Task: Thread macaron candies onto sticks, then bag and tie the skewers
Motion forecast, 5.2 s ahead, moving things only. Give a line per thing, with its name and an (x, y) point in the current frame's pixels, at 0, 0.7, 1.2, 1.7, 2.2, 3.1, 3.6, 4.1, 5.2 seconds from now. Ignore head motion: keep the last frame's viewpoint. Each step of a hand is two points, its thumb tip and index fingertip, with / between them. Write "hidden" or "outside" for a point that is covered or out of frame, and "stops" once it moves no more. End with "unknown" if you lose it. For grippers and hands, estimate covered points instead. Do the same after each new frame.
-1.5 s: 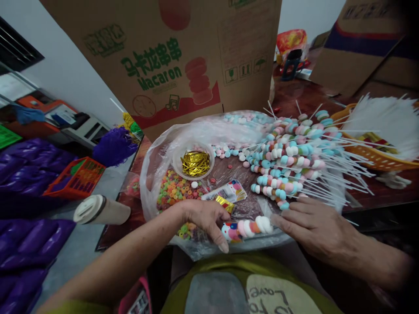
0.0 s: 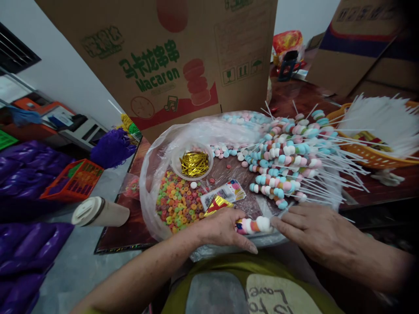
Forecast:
pastel candy skewer: (250, 226) (246, 222) (246, 213) (245, 216) (240, 221) (245, 223) (239, 220) (222, 234) (211, 228)
clear printed candy bag: (241, 227) (234, 223) (234, 213) (234, 215) (238, 221) (234, 228) (238, 220) (222, 234) (222, 222)
left hand: (258, 255)/(243, 235) (246, 248)/(254, 216) (235, 221)/(228, 209) (251, 245)/(239, 226) (257, 254)/(260, 216) (230, 277)/(235, 259) (245, 242)/(244, 228) (258, 239)/(260, 202) (233, 222)/(233, 222)
right hand: (287, 225)/(276, 229) (280, 218)/(271, 222) unknown

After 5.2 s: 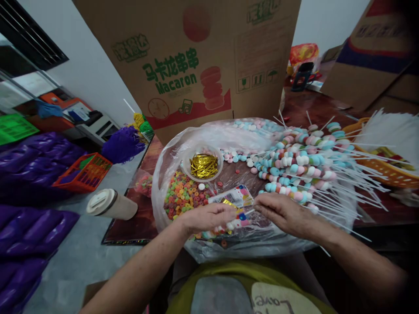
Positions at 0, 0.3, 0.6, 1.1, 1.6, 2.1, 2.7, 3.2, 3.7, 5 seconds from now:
pastel candy skewer: (221, 229) (226, 231) (222, 225) (210, 239) (196, 229) (184, 221) (202, 225) (213, 227) (214, 238) (213, 210)
clear printed candy bag: (232, 224) (231, 229) (225, 221) (210, 239) (196, 229) (184, 221) (202, 225) (213, 227) (214, 238) (213, 210)
gold twist tie: hidden hidden hidden hidden hidden hidden (211, 195) (230, 202) (221, 209) hidden
left hand: (245, 225)/(243, 225) (240, 217)/(234, 226) (226, 206)/(227, 214) (226, 224)/(224, 231) (212, 235)/(211, 237) (186, 202)/(187, 206) (207, 202)/(208, 206) (220, 205)/(220, 208) (221, 216)/(219, 225) (180, 194)/(213, 196)
right hand: (254, 207)/(262, 217) (241, 210)/(251, 220) (230, 210)/(229, 203) (226, 203)/(229, 210) (219, 232)/(222, 238) (198, 170)/(200, 166) (213, 203)/(215, 208) (238, 199)/(238, 203) (220, 214)/(233, 225) (223, 228)/(224, 233)

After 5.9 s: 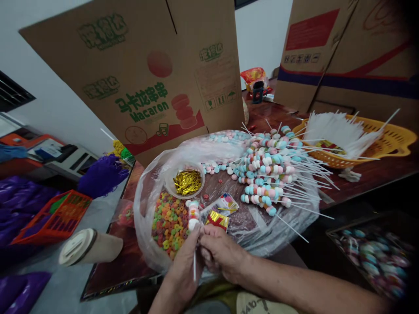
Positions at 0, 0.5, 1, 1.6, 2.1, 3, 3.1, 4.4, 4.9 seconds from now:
pastel candy skewer: hidden hidden hidden hidden hidden (278, 178) (263, 178) (254, 217) (254, 221)
clear printed candy bag: hidden hidden (224, 205) (230, 220) (221, 225) (228, 221) (235, 221) (224, 217) (233, 227)
left hand: (201, 227)/(210, 228) (233, 218)/(231, 225) (217, 201)/(219, 204) (234, 223)/(228, 227) (216, 222)/(222, 225) (219, 226)/(216, 226) (221, 227)/(219, 230) (208, 222)/(213, 229) (219, 226)/(220, 232)

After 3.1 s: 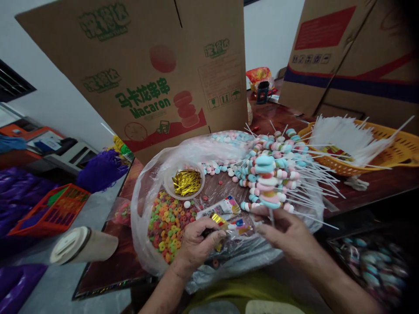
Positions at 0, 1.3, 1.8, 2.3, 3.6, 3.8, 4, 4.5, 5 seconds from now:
pastel candy skewer: (267, 183) (255, 224) (256, 228) (254, 231) (239, 250) (244, 252) (239, 247) (244, 234) (242, 239)
clear printed candy bag: (236, 228) (224, 223) (233, 233) (239, 233) (233, 250) (243, 252) (231, 248) (233, 235) (234, 238)
left hand: (221, 233)/(218, 236) (207, 227)/(212, 234) (218, 231)/(219, 238) (243, 258)/(235, 229) (248, 282)/(249, 250) (249, 275)/(256, 237) (237, 275)/(246, 240) (223, 236)/(223, 231) (242, 259)/(230, 237)
right hand: (257, 224)/(252, 214) (301, 228)/(280, 221) (297, 225)/(286, 229) unknown

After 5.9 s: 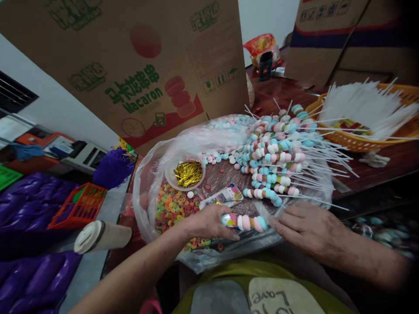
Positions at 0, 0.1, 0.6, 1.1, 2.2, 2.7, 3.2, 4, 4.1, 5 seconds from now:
pastel candy skewer: (245, 222) (243, 222) (247, 219) (241, 225) (241, 230) (244, 225) (234, 221) (235, 214) (236, 217) (228, 222)
clear printed candy bag: (233, 221) (232, 220) (234, 221) (236, 226) (237, 231) (244, 225) (234, 221) (235, 214) (236, 217) (232, 221)
left hand: (244, 243)/(237, 233) (240, 236)/(234, 224) (246, 241)/(228, 225) (256, 257)/(243, 236) (242, 265)/(237, 250) (255, 245)/(250, 225) (236, 237)/(229, 231) (242, 223)/(233, 215) (245, 220)/(237, 213) (236, 248)/(234, 227)
right hand: (282, 226)/(268, 224) (282, 224)/(272, 226) (286, 215)/(271, 214) (272, 223)/(262, 223) (267, 225)/(260, 225) (260, 226)/(253, 227) (267, 220)/(260, 224) (266, 211)/(262, 217) (260, 216)/(257, 222) (255, 210)/(257, 219)

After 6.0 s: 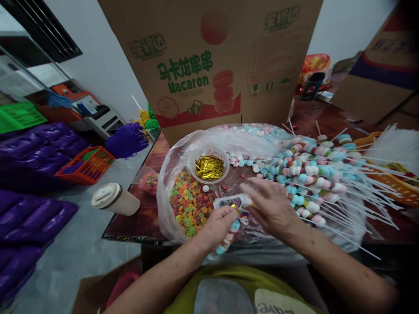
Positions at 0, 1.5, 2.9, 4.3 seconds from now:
pastel candy skewer: (230, 235) (223, 237) (182, 226) (229, 238)
clear printed candy bag: (232, 231) (223, 237) (182, 226) (229, 238)
left hand: (240, 210)/(238, 217) (229, 224)/(231, 233) (183, 203)/(187, 212) (237, 220)/(233, 234)
right hand: (251, 204)/(245, 194) (242, 211)/(242, 212) (206, 178)/(208, 174) (234, 219)/(244, 230)

